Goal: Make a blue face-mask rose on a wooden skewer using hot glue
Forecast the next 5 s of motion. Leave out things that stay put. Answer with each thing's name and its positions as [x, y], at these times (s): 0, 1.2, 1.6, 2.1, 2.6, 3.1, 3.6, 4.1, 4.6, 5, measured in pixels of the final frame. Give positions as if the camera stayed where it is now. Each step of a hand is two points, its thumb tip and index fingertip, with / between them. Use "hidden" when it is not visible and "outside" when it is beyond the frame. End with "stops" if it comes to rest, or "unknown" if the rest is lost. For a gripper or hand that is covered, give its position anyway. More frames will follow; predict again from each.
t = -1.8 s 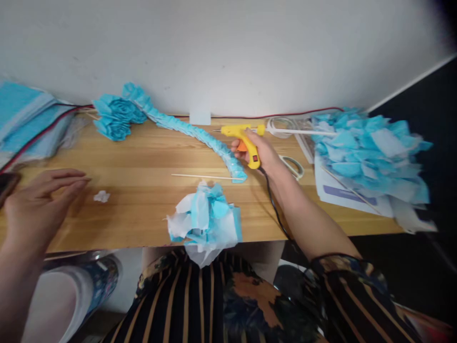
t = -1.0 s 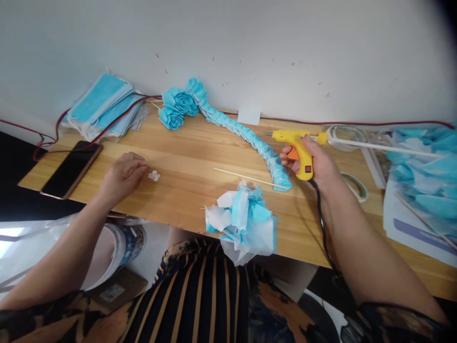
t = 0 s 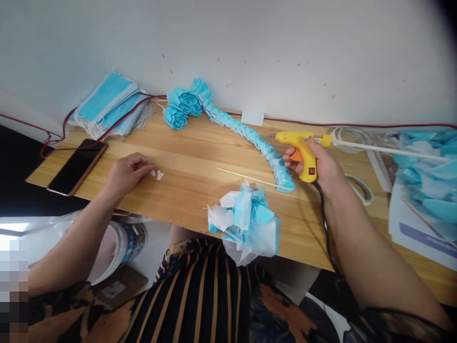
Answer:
yellow hot glue gun: [303, 147] [302, 147] [302, 146] [302, 147] [300, 147] [301, 147] [300, 147] [301, 145] [314, 140] [324, 138]
small white paper scraps: [157, 174] [157, 173] [159, 173] [159, 174] [160, 172] [160, 172] [158, 172] [164, 166] stops
left hand: [155, 165]/[150, 168] [152, 161]/[158, 165] [156, 164]/[151, 164] [166, 148]/[174, 149] [154, 160]/[159, 164] [157, 163]/[155, 160] [152, 156]/[148, 163] [170, 145]/[173, 156] [230, 145]/[233, 152] [242, 126]/[246, 121]
right hand: [304, 136]/[293, 141] [303, 137]/[291, 143] [302, 136]/[292, 143] [302, 135]/[290, 146] [300, 140]/[288, 148] [299, 140]/[289, 148] [300, 141]/[289, 146] [300, 132]/[290, 147] [321, 126]/[309, 136] [335, 123]/[319, 133]

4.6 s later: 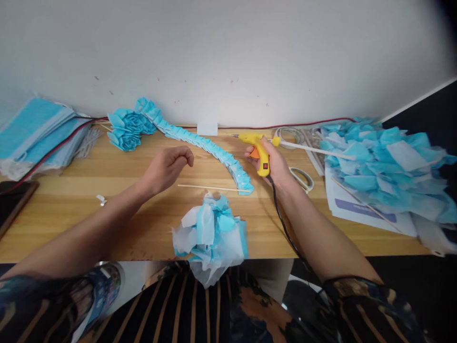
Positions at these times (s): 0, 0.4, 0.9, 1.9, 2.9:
left hand: [183, 161]/[188, 167] [194, 140]/[199, 134] [188, 153]/[193, 158] [198, 161]/[198, 166] [196, 157]/[200, 161]
right hand: [260, 132]/[255, 141] [270, 128]/[261, 137] [266, 128]/[259, 139] stops

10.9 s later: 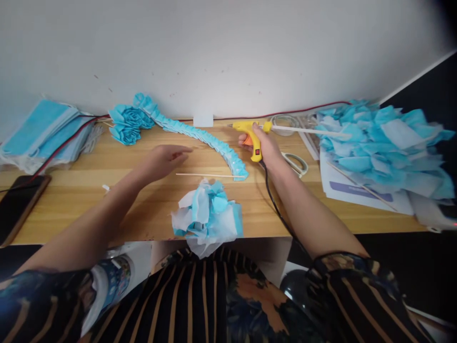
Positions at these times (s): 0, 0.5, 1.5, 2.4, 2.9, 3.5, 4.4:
yellow hot glue gun: [251, 131] [262, 138] [282, 141] [278, 132] [292, 129] [238, 81] [289, 135]
left hand: [184, 154]/[188, 150] [196, 170]/[200, 168] [197, 173]/[198, 174] [197, 172]/[200, 173] [197, 171]/[199, 171] [237, 158]/[239, 156] [194, 158]/[195, 157]
right hand: [252, 118]/[245, 131] [262, 124]/[255, 140] [289, 120]/[275, 139] [293, 119]/[268, 131] [314, 113]/[281, 123] [256, 61]/[221, 84] [278, 143]/[275, 141]

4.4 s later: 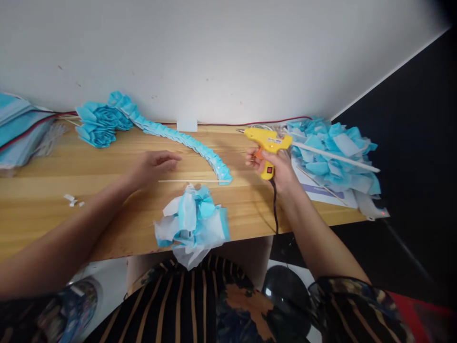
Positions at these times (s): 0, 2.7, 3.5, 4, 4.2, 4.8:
yellow hot glue gun: [268, 143] hidden [261, 167] [255, 179] [257, 183] [252, 185]
left hand: [178, 163]/[179, 161] [284, 183]/[275, 196] [175, 175]/[175, 173] [176, 179]/[177, 178] stops

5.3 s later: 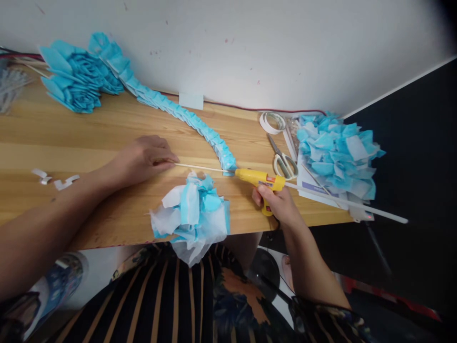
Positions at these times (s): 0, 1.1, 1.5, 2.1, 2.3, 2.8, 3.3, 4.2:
yellow hot glue gun: [261, 181] [262, 182] [267, 181] [270, 184] [283, 178] [268, 173] stops
right hand: [257, 184]/[260, 203] [255, 184]/[264, 203] [259, 184]/[269, 204] [262, 191]/[260, 199] [274, 184]/[265, 188] [265, 173]/[256, 182] [260, 176]/[258, 190] [257, 178]/[262, 192]

